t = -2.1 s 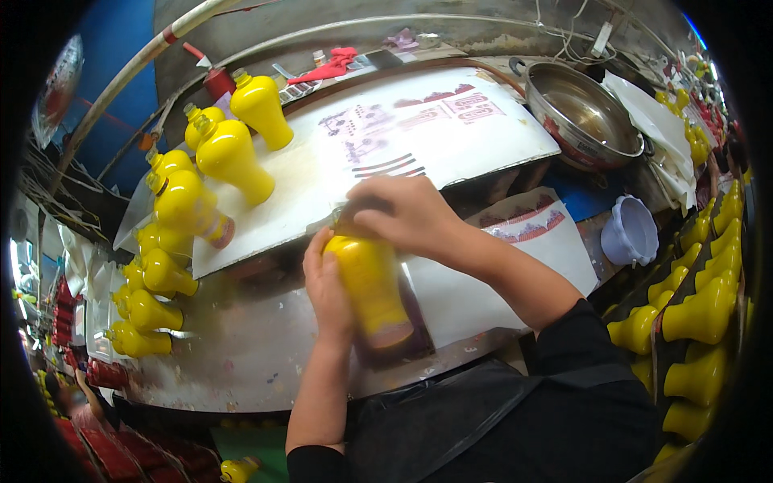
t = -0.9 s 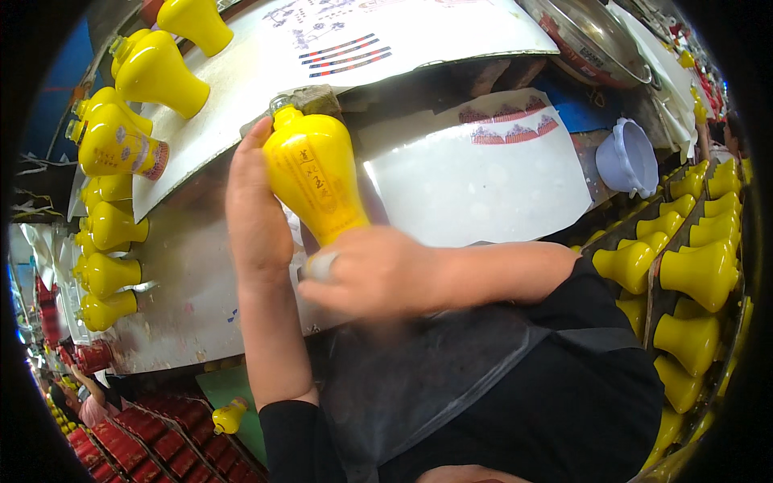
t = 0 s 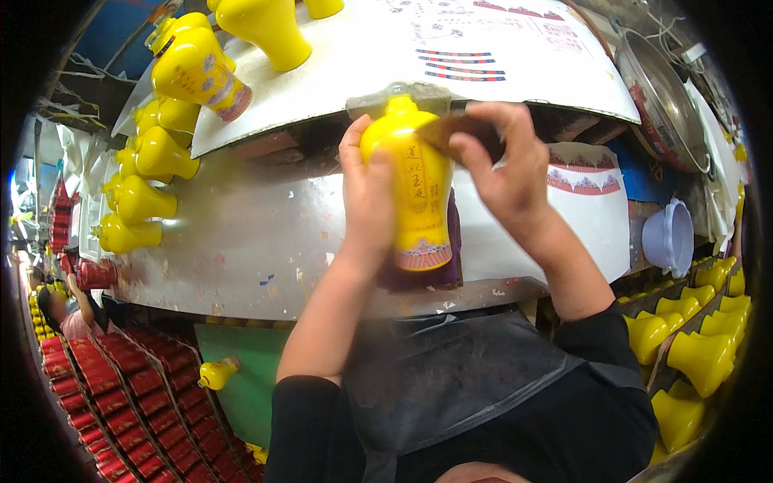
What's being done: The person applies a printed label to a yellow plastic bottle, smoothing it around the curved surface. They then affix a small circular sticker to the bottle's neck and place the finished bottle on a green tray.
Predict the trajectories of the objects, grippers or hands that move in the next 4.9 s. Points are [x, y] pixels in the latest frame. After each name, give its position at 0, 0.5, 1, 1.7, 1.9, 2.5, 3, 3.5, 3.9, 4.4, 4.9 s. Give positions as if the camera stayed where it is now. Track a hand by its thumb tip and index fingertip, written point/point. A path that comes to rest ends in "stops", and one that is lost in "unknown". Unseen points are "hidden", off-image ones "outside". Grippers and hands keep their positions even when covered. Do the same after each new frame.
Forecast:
flat brown scraper: [453, 133] [431, 101] [443, 126] [435, 212] [476, 266] [465, 263] [475, 260] [470, 257] [469, 191] [436, 118] [424, 95]
left hand: [373, 145]/[370, 116] [393, 203]/[362, 151] [405, 212]/[375, 153] [364, 181]/[386, 156] [392, 205]/[397, 186] [379, 203]/[392, 172] [399, 205]/[387, 167] [397, 200]/[385, 159] [424, 217]/[379, 157] [430, 178]/[366, 131] [390, 119]/[372, 124]
right hand: [454, 136]/[469, 105] [438, 98]/[431, 69] [446, 120]/[444, 96] [453, 208]/[436, 198] [453, 195]/[450, 176] [433, 206]/[450, 175] [436, 214]/[457, 141] [434, 214]/[447, 151] [482, 179]/[471, 167] [444, 117]/[442, 88] [434, 90]/[422, 65]

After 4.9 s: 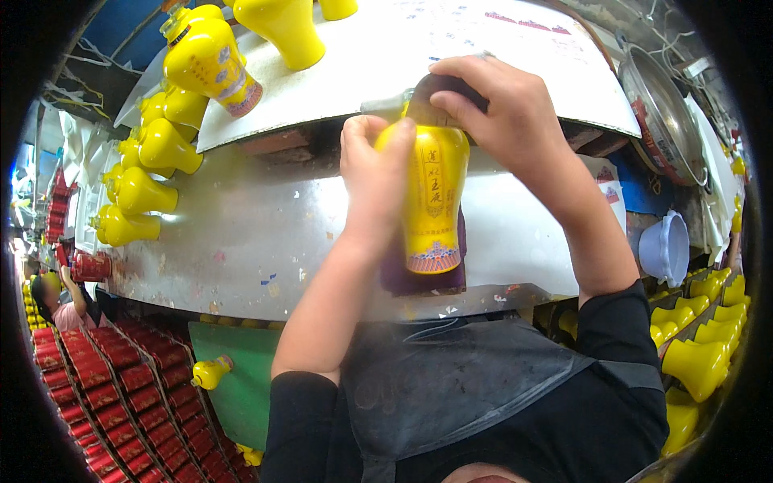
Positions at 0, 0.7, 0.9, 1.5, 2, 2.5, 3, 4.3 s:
flat brown scraper: [440, 101] [459, 221] [520, 225] [505, 93] [492, 78] [489, 61] [565, 172] [645, 228]
lotus flower decal label: [453, 41] [453, 41] [453, 41] [460, 43] [449, 43] [441, 30] [490, 110] [640, 184]
left hand: [403, 123]/[383, 127] [340, 151]/[401, 144] [328, 173]/[349, 157] [414, 196]/[378, 168] [415, 212]/[384, 176] [381, 180]/[353, 153] [455, 113]/[442, 107] [373, 185]/[365, 149]
right hand: [450, 97]/[439, 72] [467, 235]/[462, 215] [511, 169]/[498, 184] [484, 52]/[485, 41] [475, 48]/[475, 44] [465, 23]/[462, 21] [527, 97]/[528, 84] [655, 176]/[652, 169]

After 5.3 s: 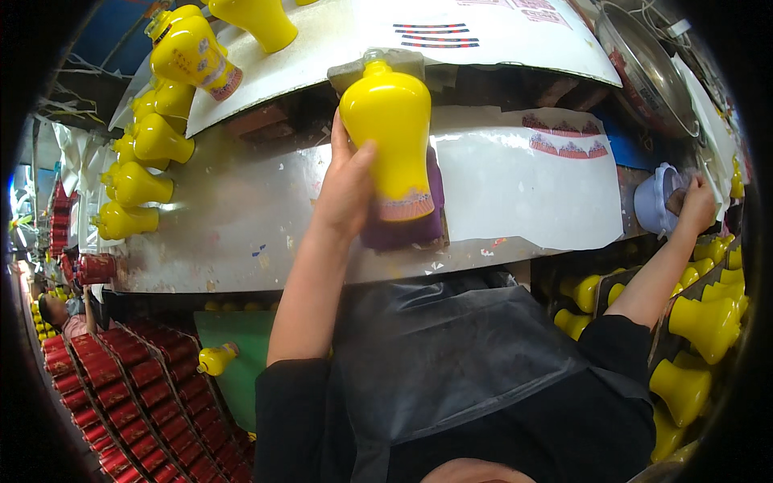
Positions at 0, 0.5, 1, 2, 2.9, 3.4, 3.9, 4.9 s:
flat brown scraper: [676, 202] [645, 172] [555, 186] [444, 161] [476, 209] [456, 224] [454, 217] [461, 227]
lotus flower decal label: [686, 179] [626, 129] [477, 149] [398, 140] [401, 136] [401, 140] stops
left hand: [371, 134]/[355, 104] [370, 133]/[361, 100] [377, 133]/[351, 101] [405, 161]/[335, 112] [365, 162]/[351, 129] [387, 171]/[349, 127] [409, 157]/[368, 97] [390, 171]/[340, 120]
right hand: [696, 178]/[699, 180] [645, 121]/[644, 113] [502, 127]/[498, 124] [392, 117]/[380, 94] [432, 150]/[434, 103] [414, 163]/[434, 109] [416, 157]/[441, 96] [415, 169]/[435, 106]

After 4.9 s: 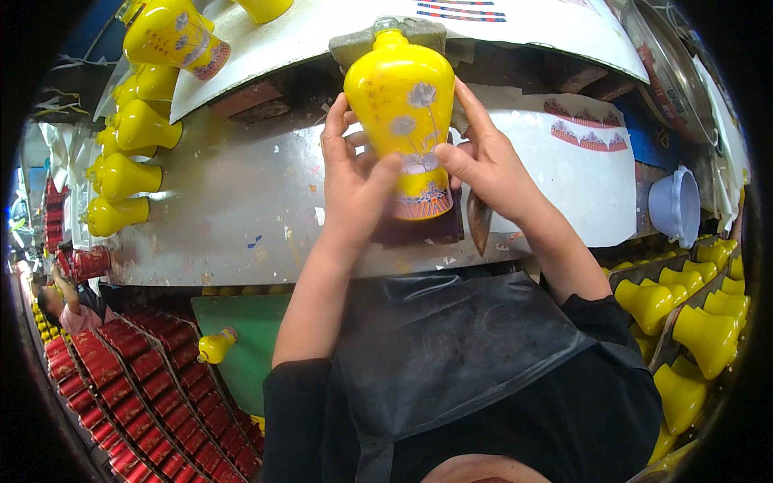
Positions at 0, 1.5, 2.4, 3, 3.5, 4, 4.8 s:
flat brown scraper: [478, 222] [472, 224] [473, 224] [474, 218] [481, 188] [473, 177] [499, 82]
left hand: [402, 158]/[343, 97] [397, 153]/[384, 85] [409, 153]/[385, 85] [382, 142]/[334, 89] [414, 151]/[340, 90] [422, 148]/[349, 85] [422, 145]/[364, 76]
right hand: [431, 156]/[453, 84] [431, 150]/[447, 91] [435, 141]/[444, 87] [444, 143]/[451, 88] [436, 122]/[452, 56] [423, 113]/[438, 58] [483, 16]/[460, 32]

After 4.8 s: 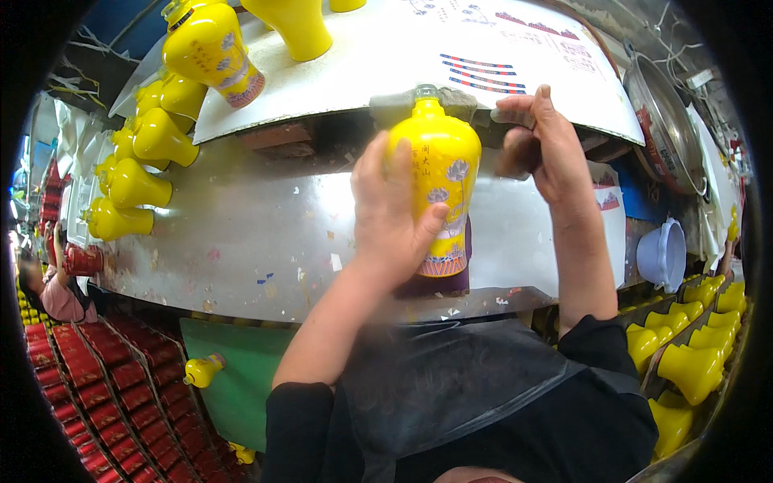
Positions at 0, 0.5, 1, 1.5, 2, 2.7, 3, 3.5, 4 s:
flat brown scraper: [517, 155] [423, 144] [459, 200] [496, 182] [487, 179] [474, 260] [478, 256] [467, 189] [457, 172]
lotus flower decal label: [442, 191] [439, 193] [434, 189] [426, 188] [420, 187] [427, 189] [426, 188] [425, 183] [427, 191]
left hand: [444, 207]/[402, 138] [441, 202]/[380, 140] [401, 167]/[398, 137] [430, 195]/[376, 146] [439, 220]/[371, 151] [421, 202]/[366, 149] [426, 200]/[367, 151] [453, 217]/[367, 153] [396, 190]/[372, 147]
right hand: [512, 92]/[488, 103] [444, 133]/[424, 112] [475, 222]/[469, 215] [491, 193]/[499, 167] [485, 184]/[499, 156] [451, 203]/[478, 145] [454, 214]/[474, 143] [475, 186]/[469, 162] [475, 185]/[472, 163]

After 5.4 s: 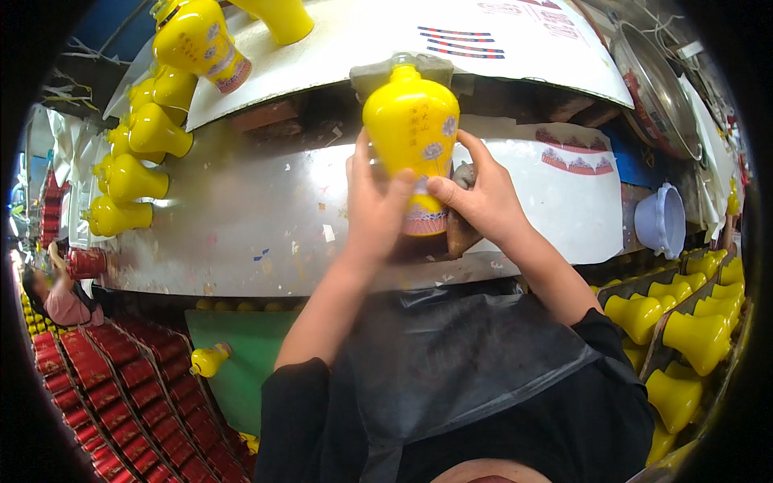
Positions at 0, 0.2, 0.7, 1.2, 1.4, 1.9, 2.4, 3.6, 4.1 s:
flat brown scraper: [460, 233] [464, 229] [444, 178] [413, 192] [419, 158] [435, 72] [423, 98] [434, 219] [457, 89]
lotus flower decal label: [431, 149] [433, 147] [447, 140] [446, 139] [450, 134] [436, 140] [424, 155] [414, 161] [408, 155]
left hand: [404, 170]/[368, 131] [401, 178]/[368, 132] [407, 184]/[376, 128] [387, 175]/[375, 128] [386, 171]/[374, 129] [427, 139]/[378, 83] [378, 102]/[384, 85] [382, 133]/[351, 107] [432, 177]/[353, 124]
right hand: [435, 179]/[452, 138] [435, 176]/[448, 137] [467, 190]/[470, 183] [438, 230]/[412, 210] [425, 204]/[388, 190] [445, 78]/[440, 50] [444, 116]/[436, 101] [460, 202]/[458, 198] [459, 111]/[468, 81]

